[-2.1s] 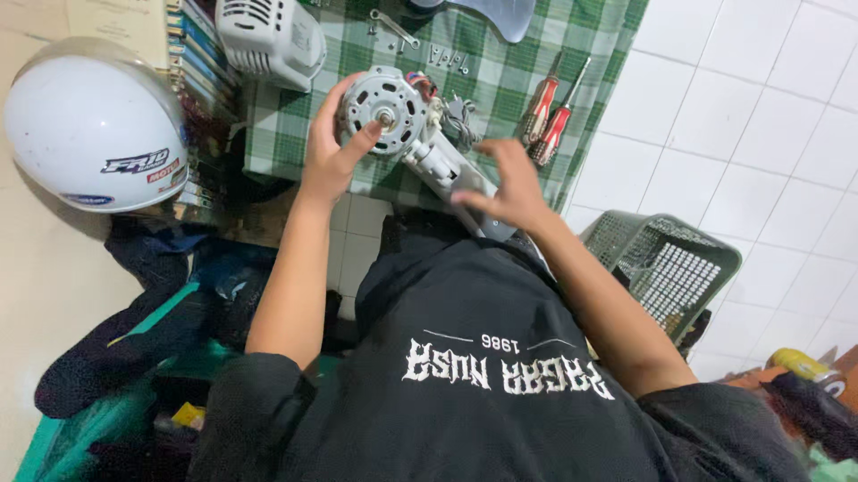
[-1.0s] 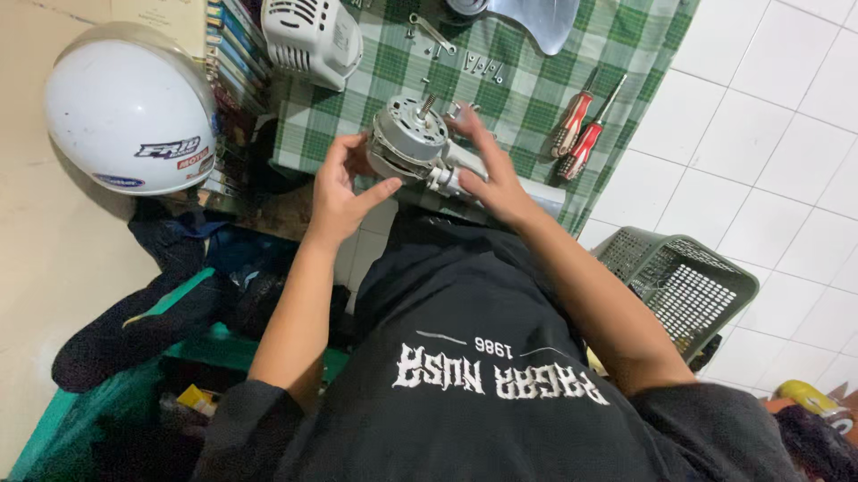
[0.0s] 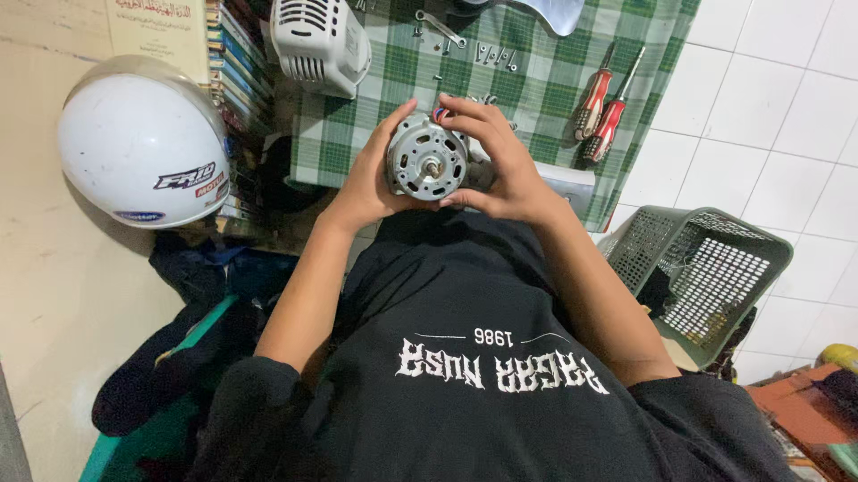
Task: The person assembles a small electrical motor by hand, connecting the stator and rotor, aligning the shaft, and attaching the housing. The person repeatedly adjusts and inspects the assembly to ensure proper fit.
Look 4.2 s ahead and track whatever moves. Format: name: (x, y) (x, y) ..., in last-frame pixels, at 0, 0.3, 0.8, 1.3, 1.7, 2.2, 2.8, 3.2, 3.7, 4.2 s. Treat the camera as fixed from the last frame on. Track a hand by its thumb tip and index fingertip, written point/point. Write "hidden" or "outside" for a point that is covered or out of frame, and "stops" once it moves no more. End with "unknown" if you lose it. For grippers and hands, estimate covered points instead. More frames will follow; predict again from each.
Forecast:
grey fan neck with rear motor housing and rotor: (483, 177) (477, 177) (476, 175) (476, 177) (495, 195) (502, 198) (505, 216) (552, 201) (553, 201) (485, 177)
left hand: (442, 209)/(414, 104) (435, 206)/(412, 112) (432, 210)/(411, 118) (433, 211)/(414, 120) (430, 212)/(415, 123) (429, 210)/(407, 114) stops
right hand: (439, 210)/(444, 121) (433, 212)/(439, 118) (441, 222)/(424, 117) (448, 221)/(401, 133) (460, 198)/(381, 154) (457, 203)/(385, 149) (417, 215)/(408, 132) (408, 208)/(430, 125) (410, 213)/(422, 120) (446, 214)/(421, 109)

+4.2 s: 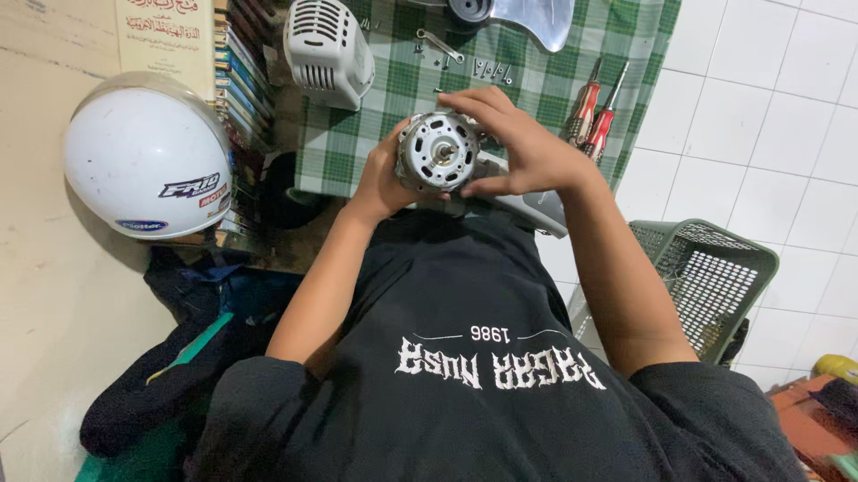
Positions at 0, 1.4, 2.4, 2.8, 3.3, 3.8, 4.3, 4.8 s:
round perforated metal motor cover with stator: (440, 150) (442, 151) (444, 155) (445, 148) (449, 151) (437, 152) (424, 202) (453, 185)
grey fan neck with rear motor housing and rotor: (496, 171) (552, 193) (571, 183) (554, 191) (547, 190) (499, 168) (502, 197) (522, 190)
left hand: (449, 198)/(419, 114) (448, 181)/(424, 119) (451, 197)/(426, 116) (450, 177)/(427, 116) (457, 193)/(433, 118) (451, 191)/(424, 116) (433, 208)/(431, 158) (454, 180)/(459, 142)
right hand: (463, 199)/(442, 96) (414, 187)/(465, 111) (444, 200)/(438, 106) (412, 193)/(460, 100) (425, 183)/(467, 119) (482, 195)/(491, 104) (484, 213)/(489, 174) (502, 200)/(507, 166)

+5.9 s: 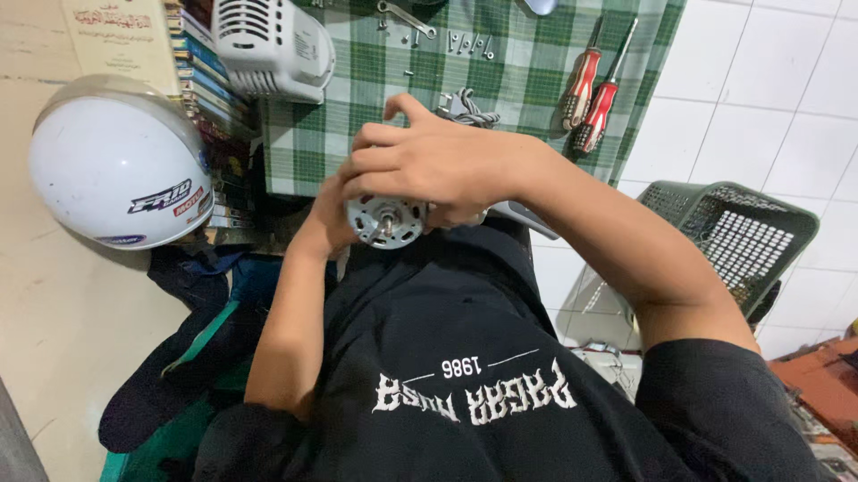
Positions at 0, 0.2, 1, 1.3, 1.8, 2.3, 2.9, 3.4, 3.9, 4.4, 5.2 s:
round perforated metal motor cover with stator: (387, 214) (388, 215) (399, 198) (397, 196) (396, 201) (396, 205) (404, 192) (410, 189) (415, 202) (433, 147) (409, 103)
grey fan neck with rear motor housing and rotor: (499, 210) (498, 217) (524, 195) (477, 196) (470, 196) (471, 201) (469, 202) (510, 213) (516, 225) (486, 210) (464, 200)
left hand: (392, 217)/(383, 163) (395, 218)/(385, 163) (410, 200)/(389, 141) (409, 203)/(390, 148) (411, 205)/(398, 151) (406, 205)/(390, 153) (414, 211)/(404, 155) (420, 212)/(402, 136) (422, 213)/(406, 135) (418, 213)/(401, 130) (415, 220)/(399, 140)
right hand: (434, 228)/(348, 196) (428, 244)/(356, 198) (394, 244)/(408, 166) (433, 220)/(460, 160) (458, 171)/(443, 148) (452, 166)/(444, 156) (444, 232)/(451, 153) (443, 231)/(383, 168) (427, 241)/(397, 161) (429, 200)/(438, 97) (403, 139)/(408, 70)

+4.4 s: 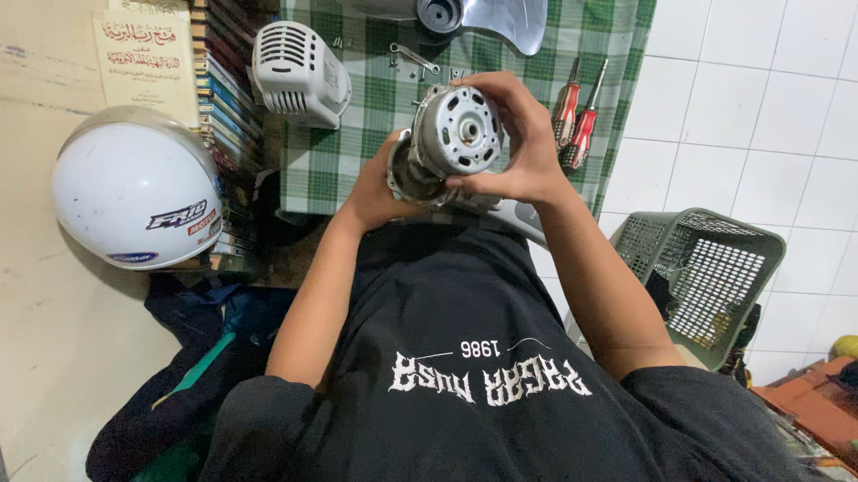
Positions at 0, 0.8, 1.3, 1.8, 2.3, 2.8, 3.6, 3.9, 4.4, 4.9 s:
round perforated metal motor cover with stator: (460, 130) (424, 113) hidden hidden hidden (387, 247) (455, 185) (437, 172) (430, 161) (429, 169)
grey fan neck with rear motor housing and rotor: (499, 206) (479, 196) (476, 193) (475, 191) (478, 200) (478, 197) (417, 161) (488, 201) (547, 219) (549, 220)
right hand: (454, 181)/(466, 84) (418, 146)/(423, 85) (410, 164)/(390, 143) (472, 265)/(461, 264) (391, 190)/(372, 168) (408, 251)/(368, 230) (422, 220)/(487, 147) (404, 202)/(454, 120) (405, 194)/(434, 109) (409, 205)/(429, 118)

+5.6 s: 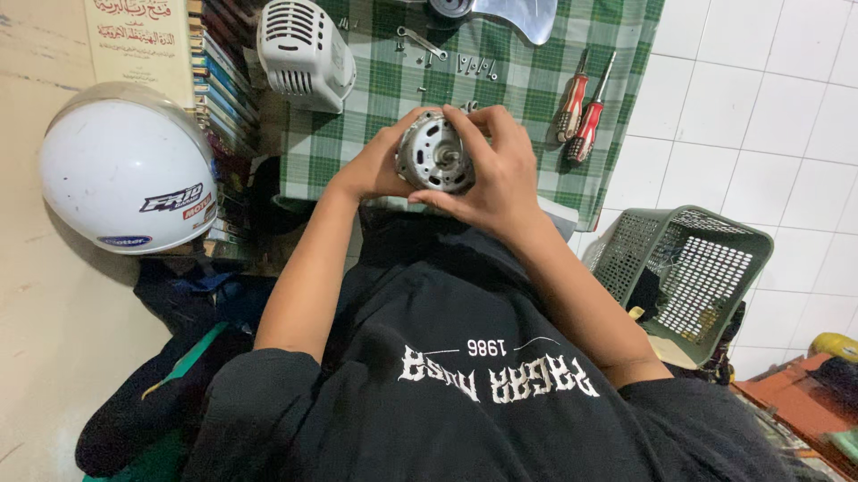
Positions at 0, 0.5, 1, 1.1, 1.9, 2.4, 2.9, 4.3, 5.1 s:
grey fan neck with rear motor housing and rotor: (554, 217) (488, 186) (487, 185) (488, 185) (488, 184) (492, 184) (492, 187) (497, 191) (499, 195)
left hand: (438, 200)/(444, 112) (433, 195)/(434, 110) (438, 197)/(444, 114) (437, 199)/(444, 114) (443, 196)/(438, 103) (443, 191)/(447, 106) (463, 187)/(456, 110) (444, 219)/(469, 129) (464, 212)/(459, 123)
right hand: (416, 198)/(452, 107) (473, 205)/(488, 125) (462, 196)/(475, 127) (462, 195)/(475, 129) (468, 197)/(476, 166) (471, 198)/(474, 167) (472, 199)/(476, 168) (474, 202)/(479, 173) (468, 201)/(483, 163)

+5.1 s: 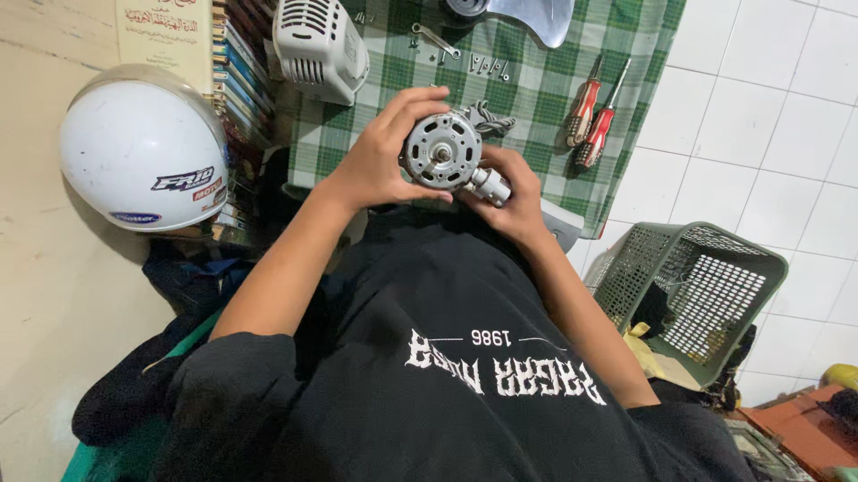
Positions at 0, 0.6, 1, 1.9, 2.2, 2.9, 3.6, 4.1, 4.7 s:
left hand: (453, 200)/(450, 109) (454, 195)/(441, 110) (451, 199)/(448, 116) (397, 182)/(471, 133) (398, 172)/(477, 129) (445, 202)/(449, 111) (423, 202)/(460, 122) (417, 198)/(459, 120) (414, 195)/(461, 122)
right hand: (462, 192)/(479, 155) (468, 192)/(473, 169) stops

